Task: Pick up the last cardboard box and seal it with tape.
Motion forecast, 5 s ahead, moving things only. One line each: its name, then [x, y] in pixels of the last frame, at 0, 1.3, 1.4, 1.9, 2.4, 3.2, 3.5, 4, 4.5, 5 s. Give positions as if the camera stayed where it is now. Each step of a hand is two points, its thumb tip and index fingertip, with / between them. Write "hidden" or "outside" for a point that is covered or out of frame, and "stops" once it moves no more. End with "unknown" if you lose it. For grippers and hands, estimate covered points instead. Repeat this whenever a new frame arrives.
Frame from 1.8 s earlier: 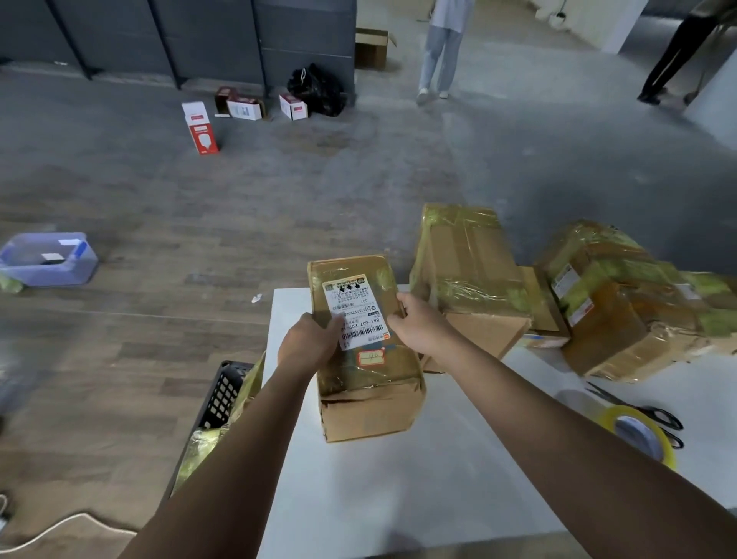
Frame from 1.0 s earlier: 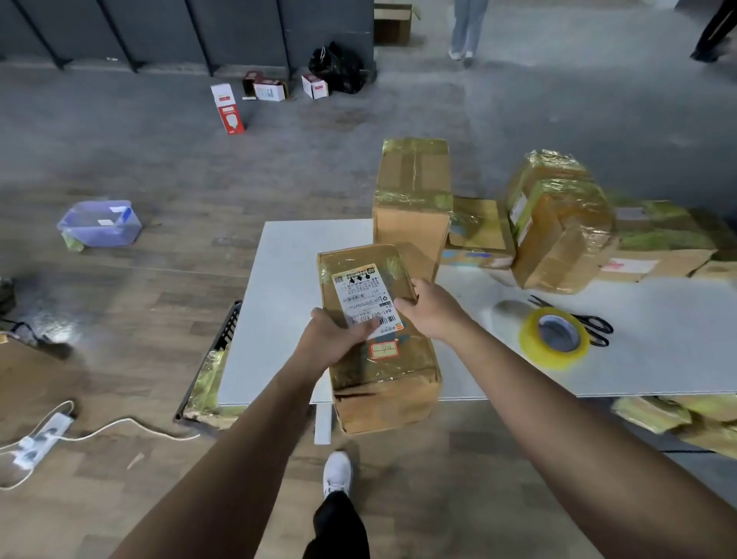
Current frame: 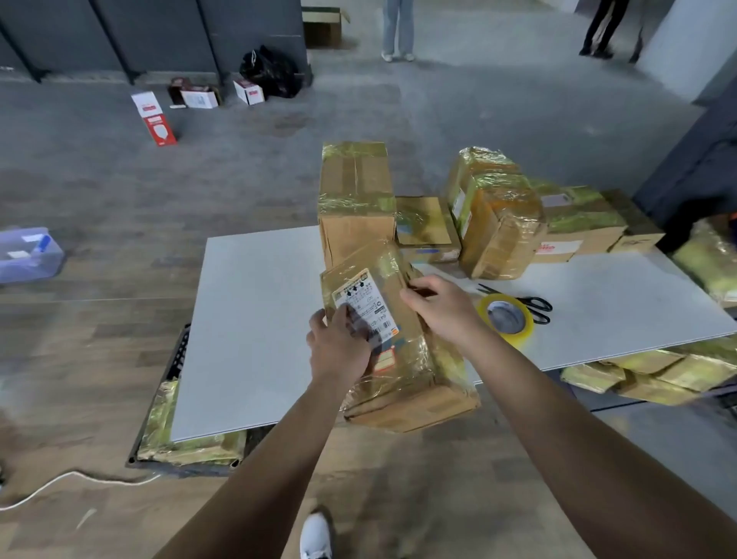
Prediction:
taped cardboard box with shipping label and holes: [394, 340] [368, 343] [370, 341] [369, 335] [374, 340] stops
yellow roll of packing tape: [504, 319] [504, 319] [504, 319] [504, 319] [502, 320] [484, 315] [470, 298] [446, 283] [435, 279] [396, 266]
left hand: [362, 327]/[347, 303] [331, 307]/[338, 289] [331, 308]/[339, 290] [408, 313]/[408, 302] [505, 316]/[501, 320] [460, 284]/[462, 276] [448, 248]/[471, 236] [411, 257]/[423, 246] [405, 255]/[406, 247] [348, 260]/[356, 258]
right hand: [404, 286]/[407, 281] [369, 330]/[365, 303] [368, 330]/[365, 302] [424, 300]/[423, 284] [527, 307]/[520, 302] [514, 291]/[516, 288] [492, 268]/[487, 262] [458, 259]/[455, 245] [431, 254]/[439, 268] [414, 212]/[410, 258]

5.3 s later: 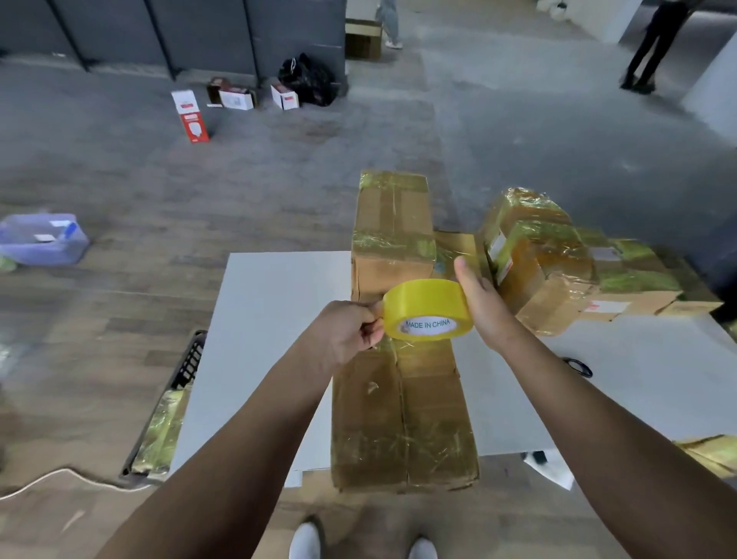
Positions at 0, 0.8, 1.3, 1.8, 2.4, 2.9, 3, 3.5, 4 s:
taped cardboard box with shipping label and holes: [403, 409] [403, 409] [403, 409] [403, 409] [390, 397] [393, 396] [393, 397] [399, 399] [407, 397]
yellow roll of packing tape: [427, 310] [405, 322] [389, 326] [389, 329] [389, 331] [405, 325] [420, 327] [415, 330] [430, 329]
left hand: [376, 318]/[384, 312] [336, 327]/[329, 334] [328, 336]/[329, 344] [334, 341]/[342, 348] [321, 331]/[331, 347] [337, 330]/[344, 343] [338, 331]/[340, 336] [385, 360]/[357, 325] [398, 355]/[373, 324]
right hand: [451, 252]/[443, 277] [387, 278]/[421, 301] [368, 284]/[400, 301] [372, 289]/[400, 307] [372, 289]/[400, 309] [383, 287]/[418, 306] [395, 290]/[425, 314] [410, 295]/[418, 324] [409, 296]/[446, 310]

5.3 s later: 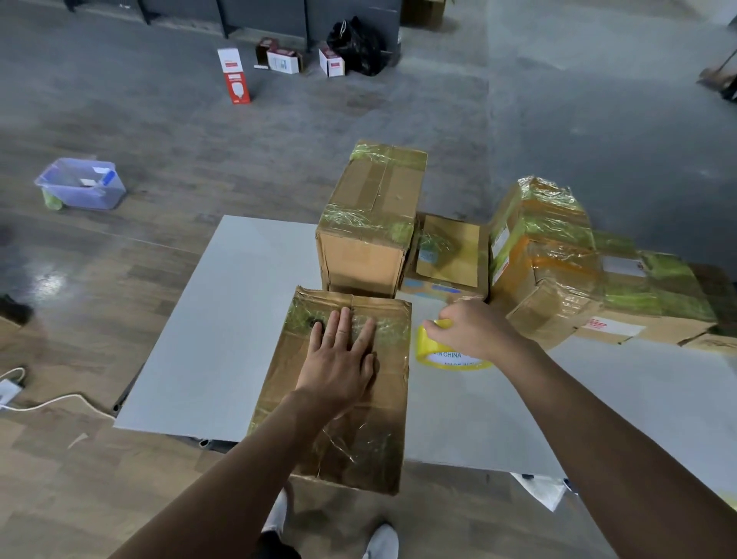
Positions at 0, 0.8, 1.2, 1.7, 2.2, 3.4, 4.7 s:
taped cardboard box with shipping label and holes: [337, 388] [326, 395] [286, 398] [217, 372] [197, 358] [196, 349] [215, 383]
yellow roll of packing tape: [454, 346] [442, 354] [405, 323] [313, 279] [337, 287] [362, 319] [326, 293]
left hand: [373, 353]/[371, 313] [386, 374]/[386, 318] [347, 348]/[357, 284] [271, 300]/[289, 256] [240, 298]/[254, 259] [299, 323]/[281, 272] [291, 323]/[295, 266]
right hand: [426, 319]/[458, 334] [417, 323]/[452, 339] [376, 282]/[421, 292] [310, 241]/[318, 266] [319, 249]/[334, 257] [328, 282]/[362, 298] [295, 254]/[321, 273]

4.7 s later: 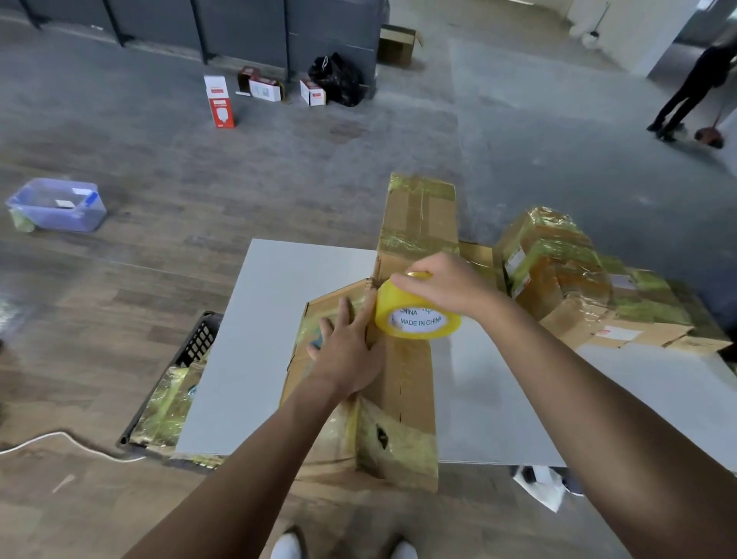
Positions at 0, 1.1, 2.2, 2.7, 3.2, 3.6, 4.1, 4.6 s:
taped cardboard box with shipping label and holes: [366, 386] [349, 400] [349, 393] [350, 394] [344, 395] [343, 396] [343, 388] [353, 380]
yellow roll of packing tape: [417, 308] [363, 328] [428, 332] [465, 361] [452, 371] [460, 368] [442, 322] [399, 293]
left hand: [377, 337]/[377, 285] [330, 348]/[320, 310] [395, 360]/[369, 320] [413, 365]/[380, 320] [427, 380]/[407, 332] [403, 380]/[404, 332] [387, 340]/[395, 293] [356, 320]/[363, 273]
right hand: [391, 274]/[409, 291] [361, 298]/[387, 323] [409, 305]/[453, 311] [432, 337]/[472, 349] [416, 345]/[451, 358] [435, 335]/[472, 349] [419, 276]/[455, 292] [383, 255]/[383, 265]

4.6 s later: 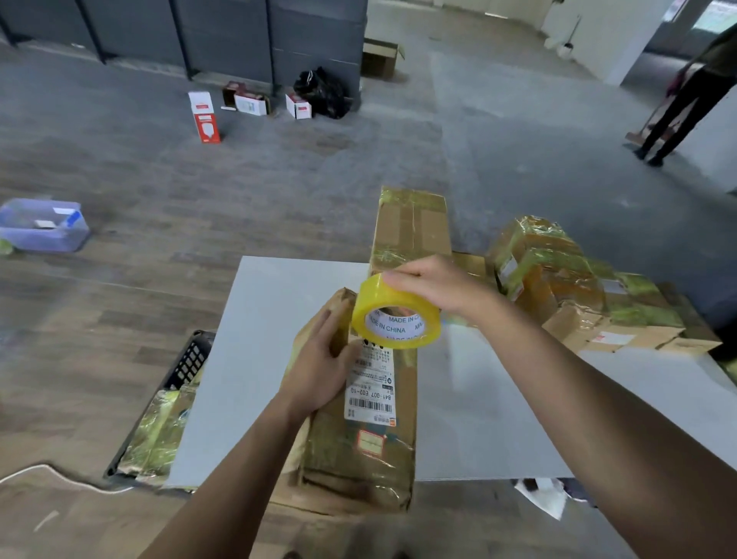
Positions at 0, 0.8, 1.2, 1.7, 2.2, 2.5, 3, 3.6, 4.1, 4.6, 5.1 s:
taped cardboard box with shipping label and holes: [352, 403] [342, 401] [333, 406] [327, 403] [329, 404] [318, 401] [310, 400] [353, 412] [359, 414] stops
yellow roll of packing tape: [396, 311] [416, 318] [407, 325] [411, 323] [433, 360] [428, 361] [426, 343] [395, 320] [354, 322] [329, 335] [379, 352]
left hand: [354, 340]/[359, 292] [360, 349]/[349, 292] [339, 343]/[343, 299] [355, 341]/[346, 304] [368, 347]/[360, 312] [397, 379]/[382, 325] [364, 362]/[368, 312] [337, 358]/[367, 308] [310, 366]/[325, 316] [309, 373]/[309, 337] [319, 379]/[320, 327]
right hand: [379, 273]/[379, 283] [403, 280]/[401, 278] [380, 284]/[408, 307] [391, 285]/[424, 305] [408, 330]/[442, 340] [403, 331]/[436, 344] [400, 311]/[443, 317] [370, 285]/[409, 302] [327, 287]/[364, 293] [310, 303]/[347, 326] [353, 318]/[393, 332]

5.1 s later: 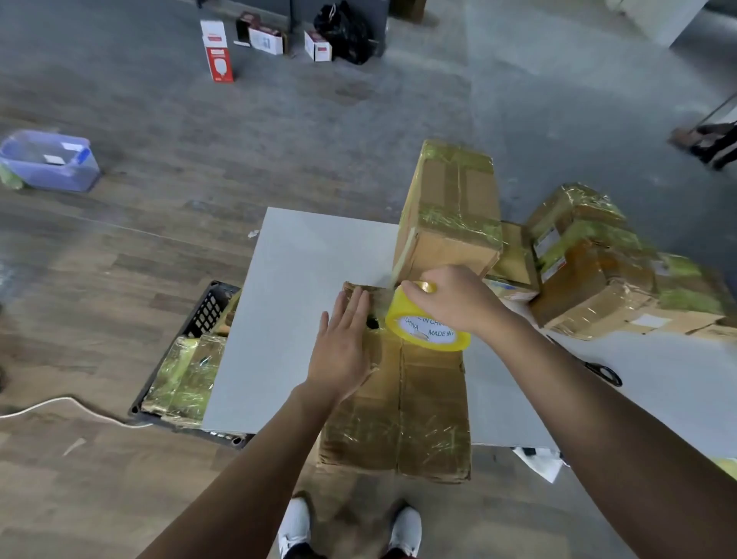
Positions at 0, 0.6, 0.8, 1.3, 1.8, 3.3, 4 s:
taped cardboard box with shipping label and holes: [396, 383] [398, 384] [401, 383] [404, 382] [406, 384] [395, 384] [420, 375]
yellow roll of packing tape: [427, 318] [441, 323] [437, 322] [468, 318] [495, 323] [479, 362] [491, 367]
left hand: [357, 340]/[361, 288] [380, 331]/[364, 296] [402, 348]/[382, 304] [405, 338]/[384, 297] [434, 350]/[403, 303] [461, 360]/[470, 321] [484, 363]/[494, 321]
right hand: [402, 280]/[444, 298] [415, 282]/[458, 296] [413, 291]/[453, 309] [434, 286]/[481, 295] [460, 295]/[492, 308] [469, 335]/[467, 324] [486, 329]/[483, 351]

